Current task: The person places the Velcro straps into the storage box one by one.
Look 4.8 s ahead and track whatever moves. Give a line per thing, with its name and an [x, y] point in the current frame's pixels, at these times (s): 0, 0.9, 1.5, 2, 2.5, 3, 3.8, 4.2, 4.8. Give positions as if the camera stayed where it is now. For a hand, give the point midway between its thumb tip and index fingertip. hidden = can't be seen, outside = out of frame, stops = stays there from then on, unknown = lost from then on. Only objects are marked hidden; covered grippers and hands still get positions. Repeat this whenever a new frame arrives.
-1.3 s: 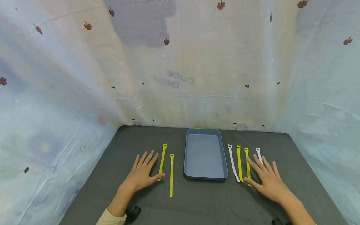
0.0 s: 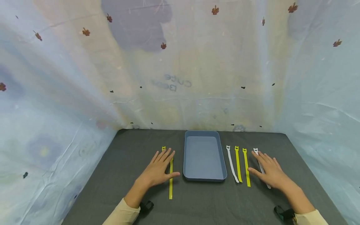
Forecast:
white Velcro strap: [261, 167] [261, 167] [261, 167] [262, 166] [261, 166] [262, 167] [259, 168] [255, 165] [242, 160]
left hand: [174, 163] [186, 163] [190, 165] stops
right hand: [249, 162] [256, 156] [258, 158] [258, 158] [258, 158] [258, 159] [257, 156] [252, 150] [241, 142]

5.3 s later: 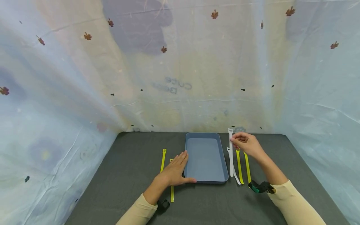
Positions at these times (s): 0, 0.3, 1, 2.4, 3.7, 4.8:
white Velcro strap: [231, 153] [222, 152] [204, 153] [192, 158] stops
right hand: [230, 141] [221, 140] [202, 141] [191, 149] [192, 149] [217, 147]

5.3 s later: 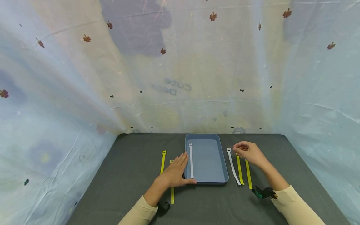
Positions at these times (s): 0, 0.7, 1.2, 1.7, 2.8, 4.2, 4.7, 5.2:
yellow Velcro strap: [248, 170] [248, 170] [248, 170] [248, 169] [249, 170] [249, 162] [244, 157] [234, 154]
right hand: [232, 150] [247, 157] [247, 160] [246, 160] [246, 161] [245, 153] [239, 147] [229, 144]

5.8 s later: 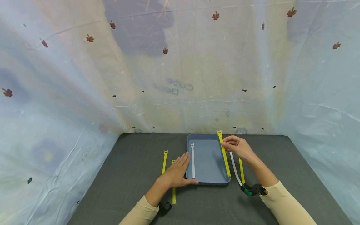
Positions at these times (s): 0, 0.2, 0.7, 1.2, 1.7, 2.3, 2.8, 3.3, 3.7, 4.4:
yellow Velcro strap: [224, 154] [220, 155] [211, 157] [204, 158] [201, 159] [200, 160] stops
right hand: [220, 144] [216, 145] [207, 147] [201, 148] [198, 151] [198, 153] [197, 153] [198, 154] [199, 153] [210, 149]

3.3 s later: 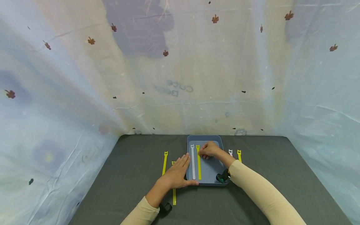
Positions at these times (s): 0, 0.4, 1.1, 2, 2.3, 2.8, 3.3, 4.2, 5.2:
yellow Velcro strap: [240, 157] [240, 157] [240, 157] [240, 157] [240, 157] [240, 157] [250, 168] stops
right hand: [198, 155] [199, 154] [210, 150] [232, 151] [237, 155] [241, 158] [240, 159] stops

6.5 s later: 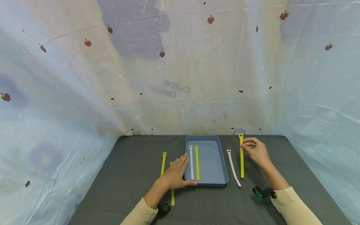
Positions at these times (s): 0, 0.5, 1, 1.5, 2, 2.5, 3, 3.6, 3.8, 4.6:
yellow Velcro strap: [242, 156] [238, 151] [230, 150] [220, 153] [212, 157] [206, 158] [204, 160] stops
right hand: [240, 144] [237, 139] [230, 137] [219, 140] [209, 144] [203, 147] [201, 150] [200, 152] stops

